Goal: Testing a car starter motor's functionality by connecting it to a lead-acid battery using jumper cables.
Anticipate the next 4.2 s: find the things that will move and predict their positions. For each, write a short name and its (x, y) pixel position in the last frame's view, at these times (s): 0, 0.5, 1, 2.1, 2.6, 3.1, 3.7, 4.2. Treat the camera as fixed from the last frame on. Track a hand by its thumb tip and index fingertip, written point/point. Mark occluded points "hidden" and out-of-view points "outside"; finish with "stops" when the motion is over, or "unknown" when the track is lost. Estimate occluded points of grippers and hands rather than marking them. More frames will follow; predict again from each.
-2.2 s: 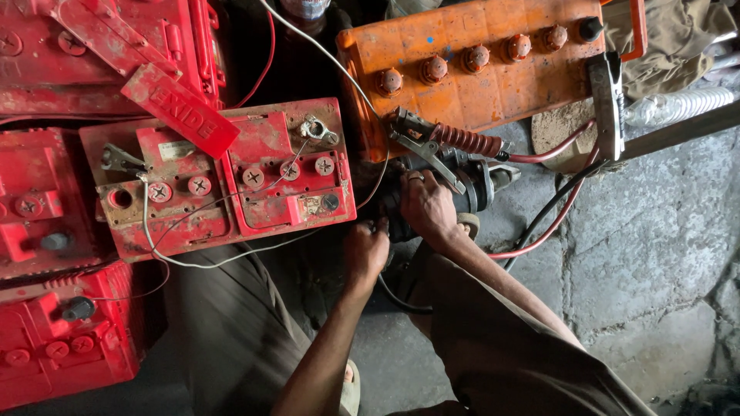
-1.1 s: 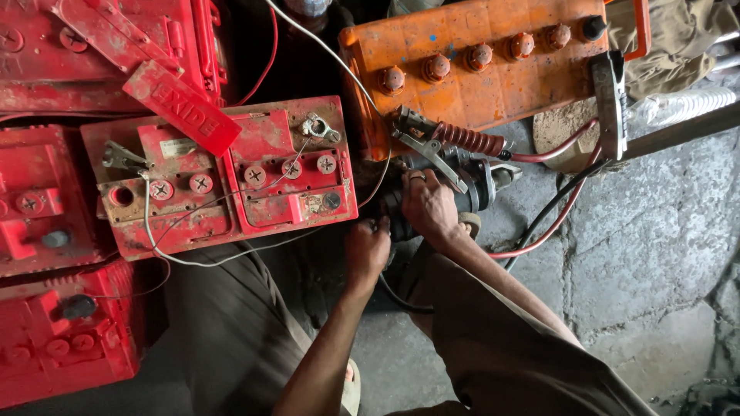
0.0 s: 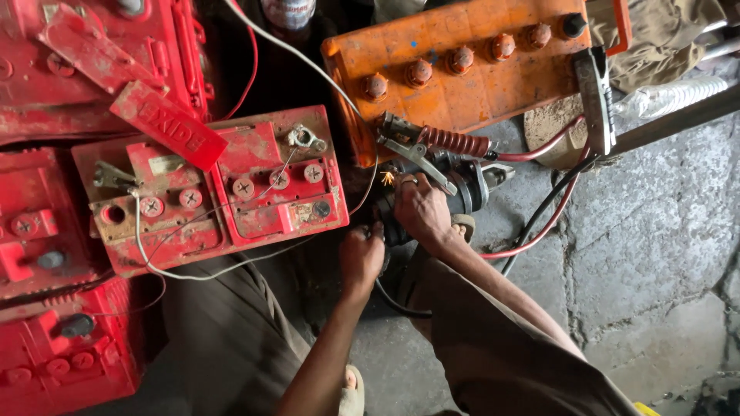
black jumper cable: (527, 230) (526, 251) (579, 250) stops
red jumper cable: (563, 202) (551, 198) (581, 197) hidden hidden (620, 204) stops
gray-green rag wad: hidden (351, 276) (362, 265) hidden hidden (379, 270) (390, 278) (397, 280)
left hand: (380, 222)/(375, 234) (342, 244)/(351, 261) (372, 254)/(364, 261) unknown
right hand: (398, 187)/(403, 187) (482, 279)/(480, 270) (539, 264)/(522, 260) unknown

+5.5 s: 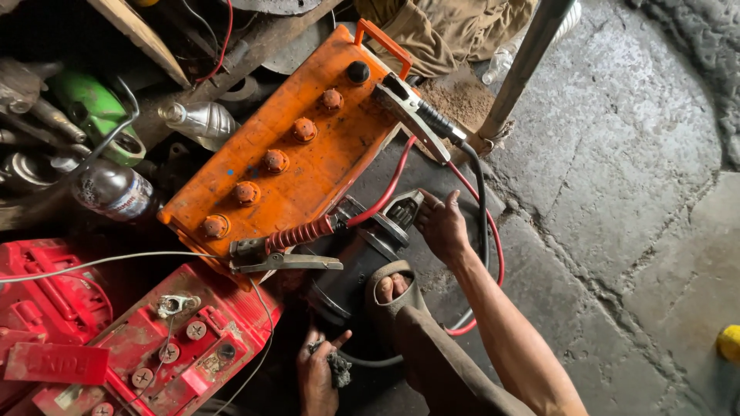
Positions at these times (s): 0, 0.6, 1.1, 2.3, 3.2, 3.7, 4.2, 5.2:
gray-green rag wad: (338, 366) (353, 359) (381, 300) (446, 228) (331, 281) (307, 332) (278, 391) (309, 383)
left hand: (330, 342)/(332, 321) (325, 329)/(331, 297) (364, 273)/(387, 287) (375, 308)/(385, 282) (342, 268)/(349, 269) unknown
right hand: (459, 189)/(418, 190) (496, 246)/(427, 246) (459, 282)/(404, 301) (436, 235)/(435, 213) outside outside outside (437, 251)/(432, 246)

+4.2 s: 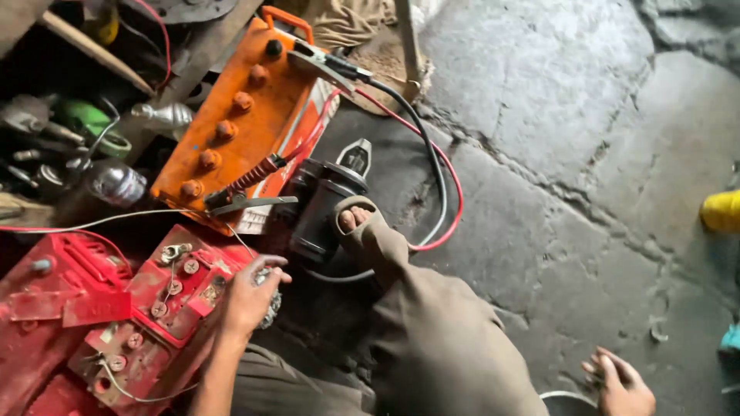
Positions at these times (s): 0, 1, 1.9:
gray-green rag wad: (269, 306) (306, 313) (312, 300)
left hand: (277, 270)/(284, 261) (304, 285)/(314, 287) (300, 273)/(306, 273)
right hand: (605, 360)/(600, 354) (392, 184)/(390, 184) (441, 212)/(441, 205)

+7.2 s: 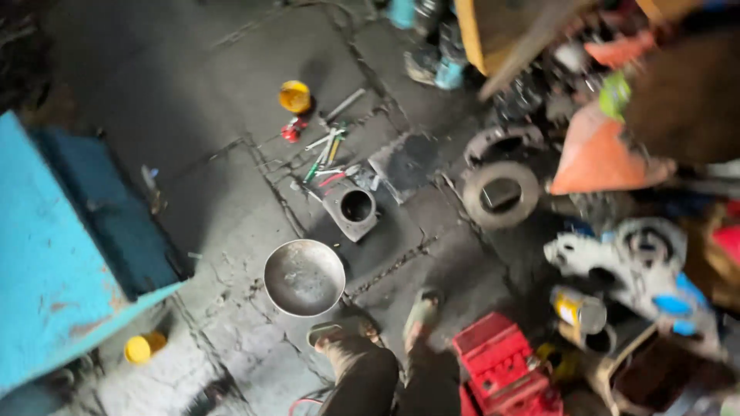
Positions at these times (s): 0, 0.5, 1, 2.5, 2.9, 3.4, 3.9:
red oil can with long spout: (294, 129) (294, 129) (294, 129) (385, 328) (363, 367) (329, 358) (313, 372)

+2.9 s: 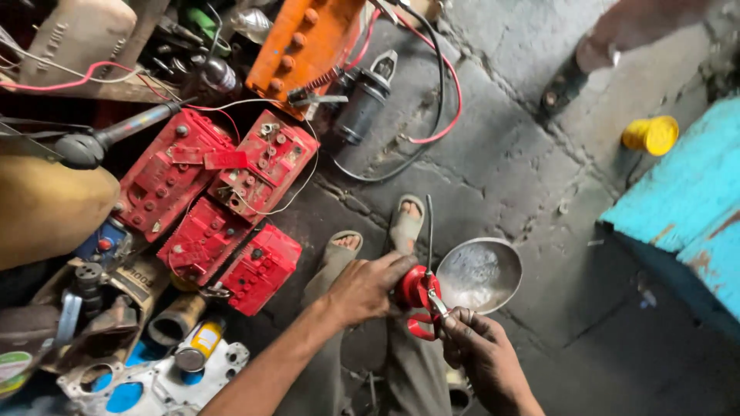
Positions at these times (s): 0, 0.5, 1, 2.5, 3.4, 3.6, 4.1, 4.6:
red oil can with long spout: (419, 288) (435, 194) (440, 130) (434, 109) (433, 109) (432, 110) (432, 109) (507, 121)
left hand: (402, 315)/(415, 262) (430, 184)/(421, 155) (416, 129)/(409, 104) (397, 117)/(393, 112) (397, 118)/(393, 113) (397, 119)/(393, 113) (395, 118)/(393, 115) (339, 160)/(331, 167)
right hand: (451, 319)/(447, 331) (450, 179)/(442, 192) (444, 113)/(425, 118) (435, 101)/(430, 112) (437, 101)/(432, 112) (437, 102)/(433, 113) (436, 101)/(432, 109) (499, 135)/(487, 142)

